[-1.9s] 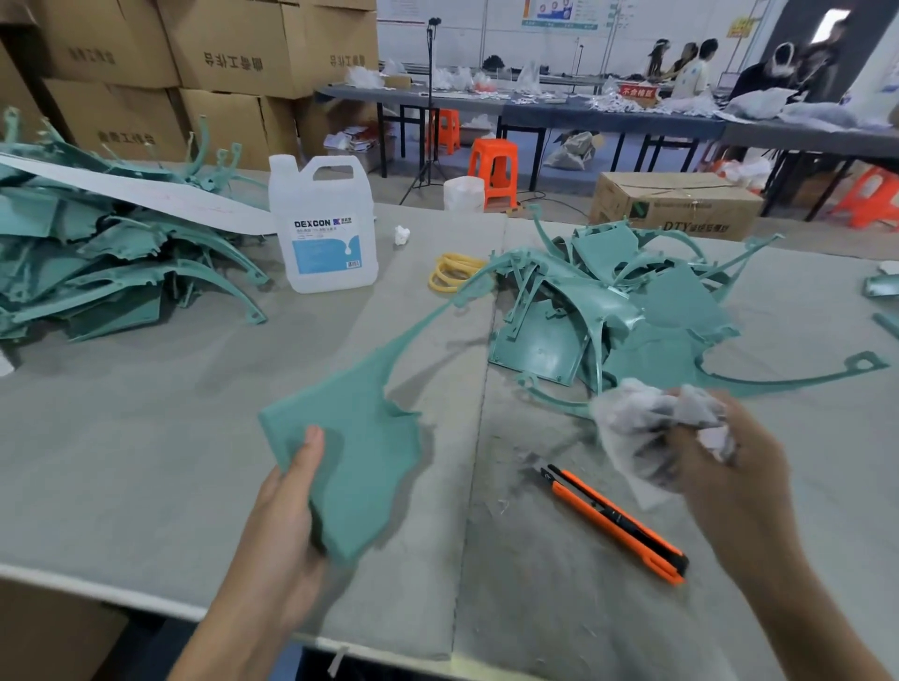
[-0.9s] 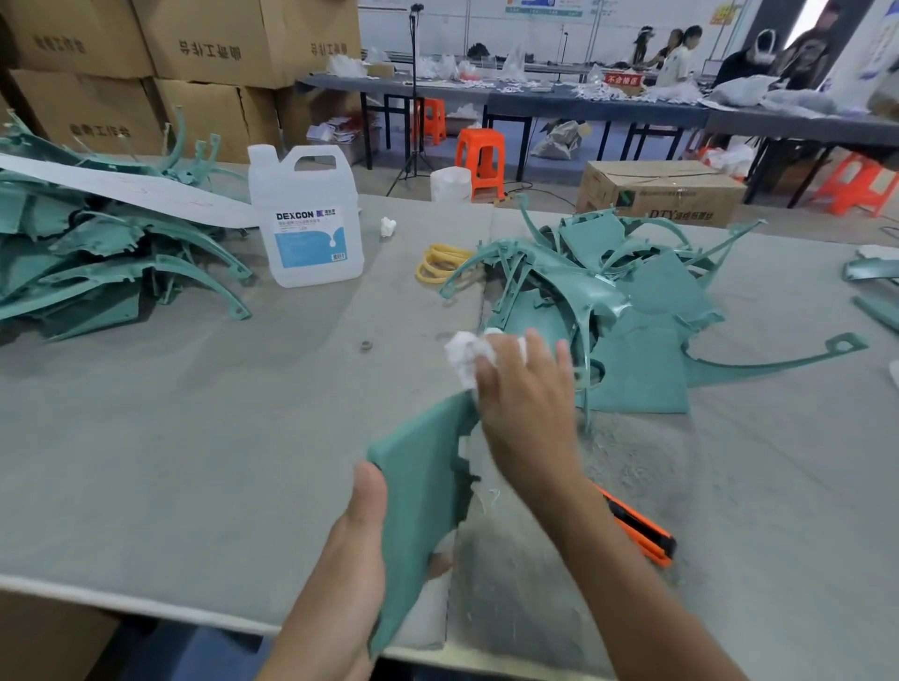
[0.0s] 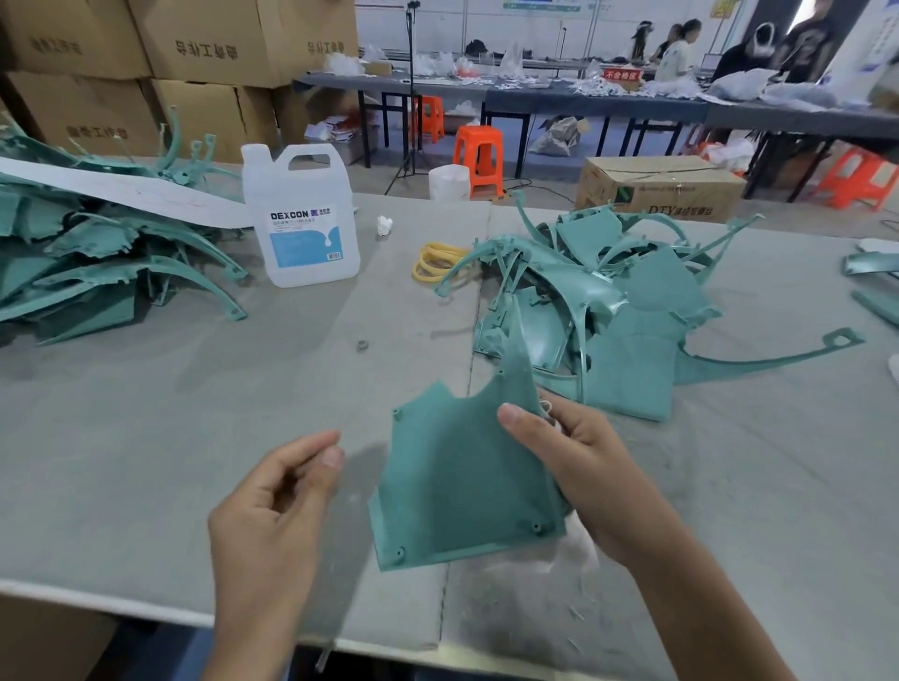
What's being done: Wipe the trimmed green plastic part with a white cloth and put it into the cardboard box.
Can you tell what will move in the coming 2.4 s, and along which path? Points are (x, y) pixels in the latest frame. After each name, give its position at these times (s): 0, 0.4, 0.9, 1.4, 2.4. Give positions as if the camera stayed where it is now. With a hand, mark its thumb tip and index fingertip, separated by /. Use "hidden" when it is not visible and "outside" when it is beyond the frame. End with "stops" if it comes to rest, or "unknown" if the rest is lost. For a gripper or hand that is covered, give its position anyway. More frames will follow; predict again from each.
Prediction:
green plastic part with curved arm: (468, 470) (472, 479) (439, 482) (446, 563) (374, 374)
crumpled white cloth: (573, 541) (581, 547) (547, 433) (512, 472) (429, 428)
left hand: (336, 453)/(338, 434) (365, 450)/(368, 460) (419, 478)/(437, 450) (440, 542)/(477, 489) (410, 412)/(437, 400)
right hand: (504, 402)/(481, 407) (514, 413)/(486, 418) (598, 373)/(548, 419) (489, 344)/(488, 328) (468, 406)/(472, 380)

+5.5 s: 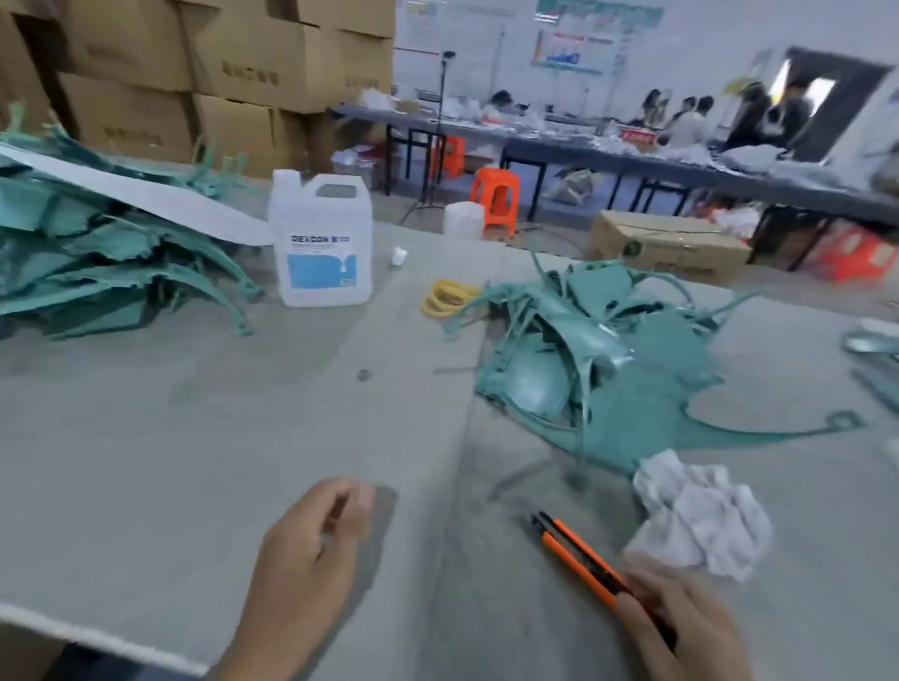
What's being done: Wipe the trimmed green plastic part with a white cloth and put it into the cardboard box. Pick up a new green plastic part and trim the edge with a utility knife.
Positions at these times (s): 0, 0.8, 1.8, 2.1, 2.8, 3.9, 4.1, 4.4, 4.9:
orange and black utility knife: hidden (617, 575) (621, 581) (621, 581) (630, 553) (506, 525) (489, 544) (480, 552) (481, 525)
green plastic part with curved arm: (583, 338) (592, 304) (387, 426) (399, 426) (442, 532) (438, 497) (431, 497) stops

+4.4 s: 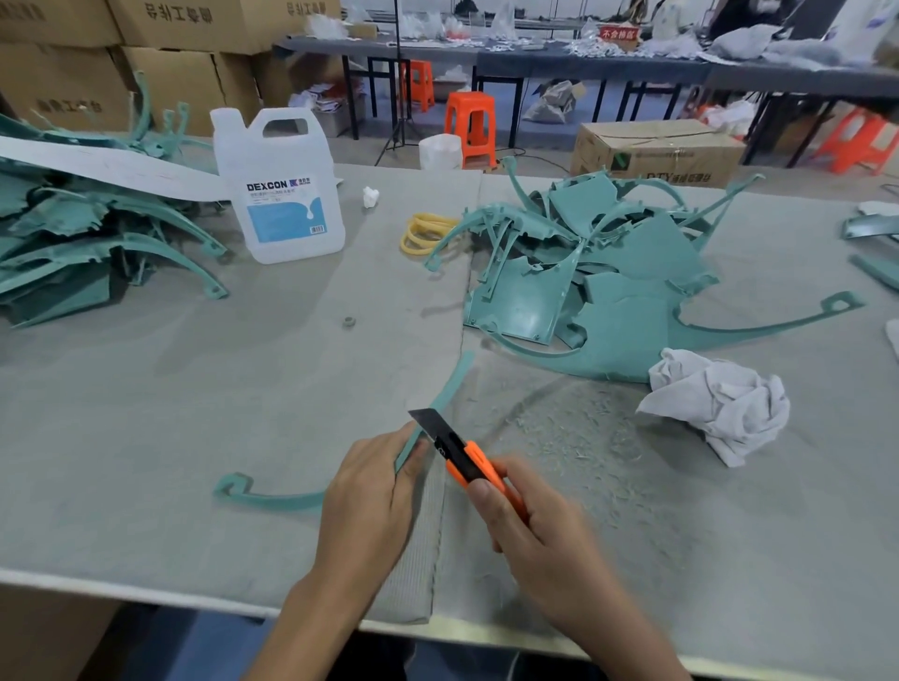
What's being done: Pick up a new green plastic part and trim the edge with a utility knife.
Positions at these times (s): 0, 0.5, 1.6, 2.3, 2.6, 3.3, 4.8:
orange and black utility knife: (476, 469) (475, 444) (425, 427) (524, 397) (503, 423) (484, 451) (483, 412)
green plastic part with curved arm: (421, 428) (423, 429) (399, 395) (435, 442) (421, 406) (418, 388) (401, 390)
left hand: (420, 440)/(429, 436) (418, 438)/(432, 438) (397, 412)/(403, 450) (401, 492)/(419, 430) (421, 474)/(418, 408) (418, 424)/(417, 368) (401, 421)/(406, 399)
right hand: (479, 489)/(472, 491) (477, 465)/(468, 468) (417, 451)/(410, 453) (493, 390)/(496, 392) (465, 421)/(478, 414) (488, 463)/(475, 472) (476, 425)/(484, 449)

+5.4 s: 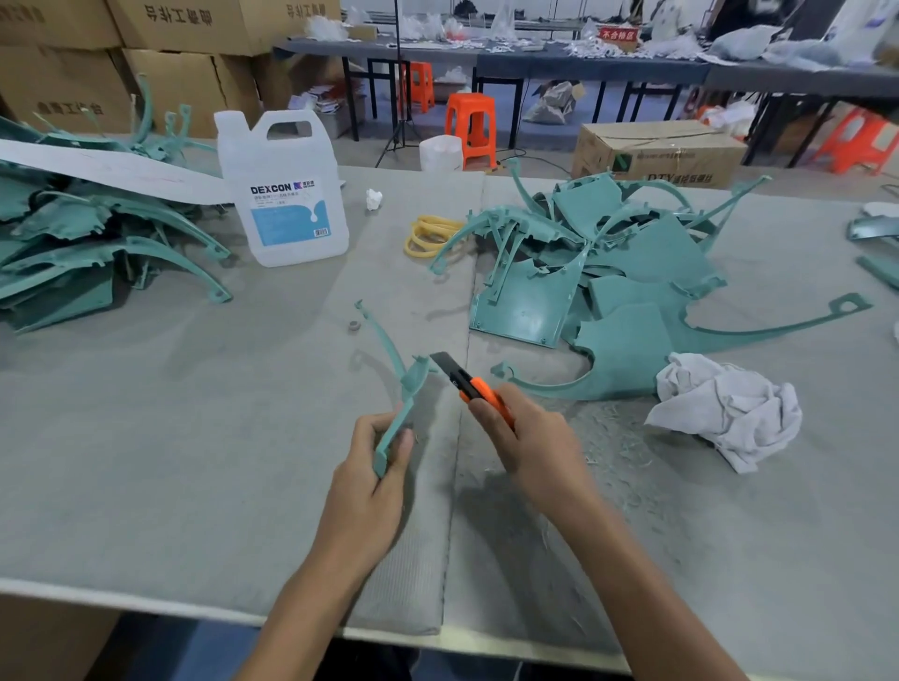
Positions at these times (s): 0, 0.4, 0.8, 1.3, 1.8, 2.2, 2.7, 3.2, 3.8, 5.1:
orange and black utility knife: (485, 399) (466, 425) (486, 382) (509, 381) (496, 410) (469, 425) (510, 458) (508, 481) (517, 456) (513, 458)
green plastic part with curved arm: (407, 396) (414, 405) (414, 397) (421, 405) (428, 471) (422, 471) (414, 475) (409, 469) (414, 473) (419, 477)
left hand: (400, 424)/(406, 428) (412, 435)/(412, 429) (415, 439)/(414, 441) (423, 440)/(419, 436) (423, 606)/(409, 462) (481, 505)/(412, 439) (460, 502)/(402, 426) (459, 495)/(424, 410) (460, 505)/(440, 429) (459, 520)/(435, 449)
right hand: (473, 396)/(494, 424) (462, 434)/(467, 446) (479, 384)/(504, 409) (498, 380)/(505, 407) (462, 421)/(465, 416) (443, 447)/(451, 438) (502, 468)/(514, 489) (501, 497)/(521, 495) (506, 475)/(550, 464) (504, 475)/(538, 471)

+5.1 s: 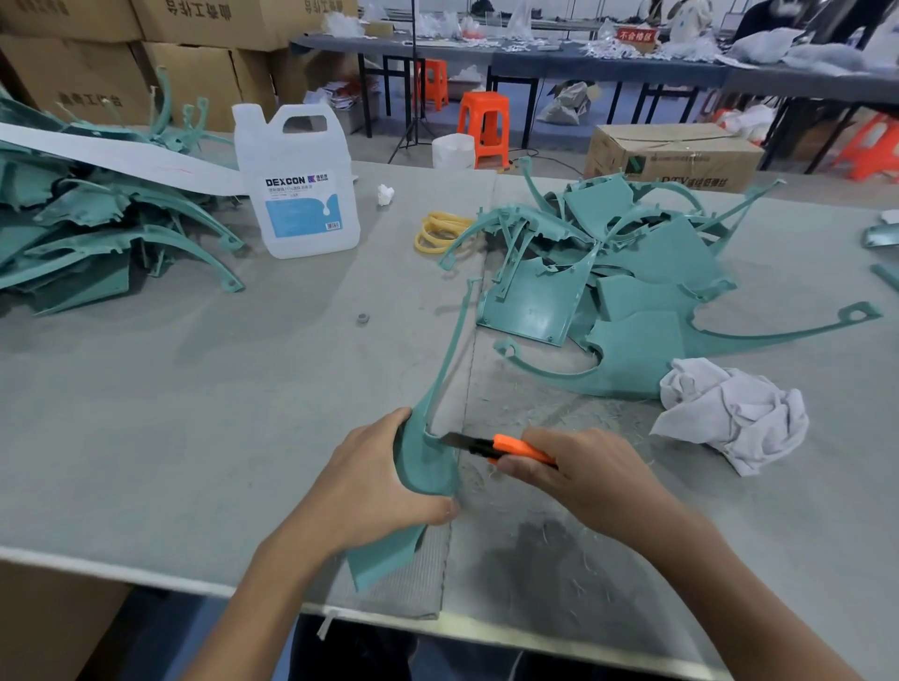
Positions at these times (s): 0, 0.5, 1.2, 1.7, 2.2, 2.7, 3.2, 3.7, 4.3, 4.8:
orange and black utility knife: (515, 451) (513, 454) (521, 450) (477, 476) (478, 466) (489, 442) (508, 452) (511, 454) (511, 458) (532, 447)
green plastic part with curved arm: (423, 466) (422, 471) (399, 432) (384, 431) (383, 431) (386, 430) (438, 450) (435, 457) (435, 459) (446, 483)
left hand: (461, 510)/(439, 440) (460, 515)/(440, 438) (398, 507)/(413, 428) (398, 474)/(373, 428) (401, 476)/(372, 429) (408, 474)/(375, 433) (468, 508)/(411, 467) (466, 515)/(404, 476) (470, 512)/(407, 477) (488, 539)/(433, 444)
right hand: (506, 467)/(541, 465) (500, 468)/(540, 467) (515, 462)/(528, 468) (474, 480)/(489, 468) (472, 474)/(489, 462) (483, 448)/(501, 451) (503, 456)/(524, 459) (505, 460)/(527, 458) (502, 463)/(526, 461) (528, 454)/(541, 464)

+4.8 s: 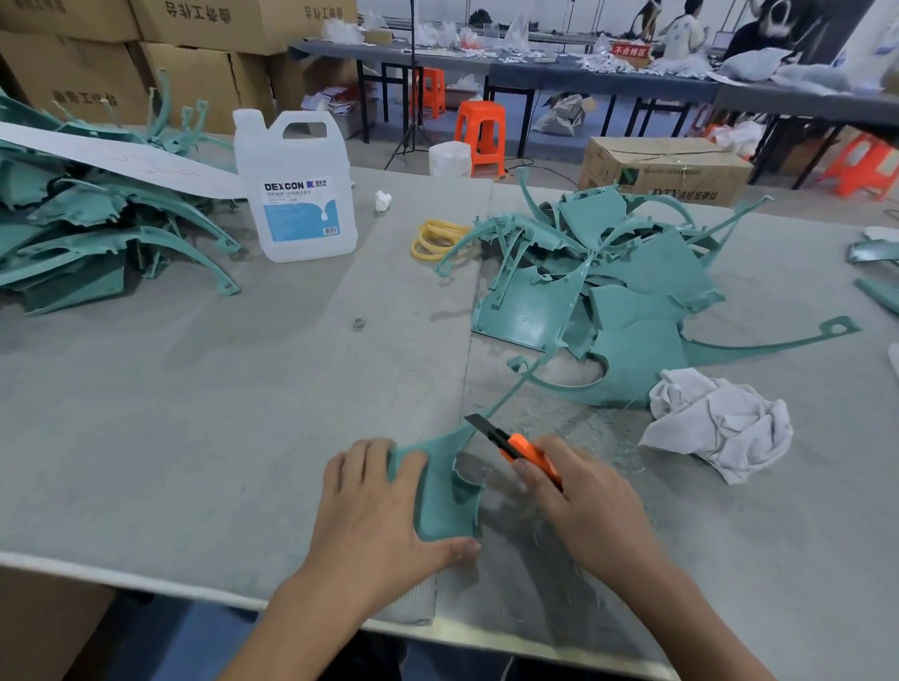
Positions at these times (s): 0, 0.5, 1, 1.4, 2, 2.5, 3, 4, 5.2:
orange and black utility knife: (525, 454) (527, 410) (461, 383) (438, 391) (459, 470) (459, 479) (457, 387) (449, 465) (464, 394)
green plastic part with curved arm: (440, 489) (453, 542) (413, 563) (416, 566) (397, 548) (406, 555) (408, 542) (420, 547) (278, 470)
left hand: (481, 545)/(428, 449) (495, 623)/(458, 477) (316, 568)/(317, 492) (343, 589)/(408, 552) (361, 578)/(387, 543) (370, 577)/(397, 542) (370, 572)/(398, 541) (371, 604)/(413, 556) (249, 474)/(272, 444)
right hand: (521, 460)/(534, 470) (497, 428)/(516, 378) (444, 411)/(453, 400) (438, 424)/(441, 411) (445, 478)/(466, 486) (450, 489)/(471, 493) (450, 393)/(479, 398) (440, 474)/(462, 476) (456, 394)/(473, 423)

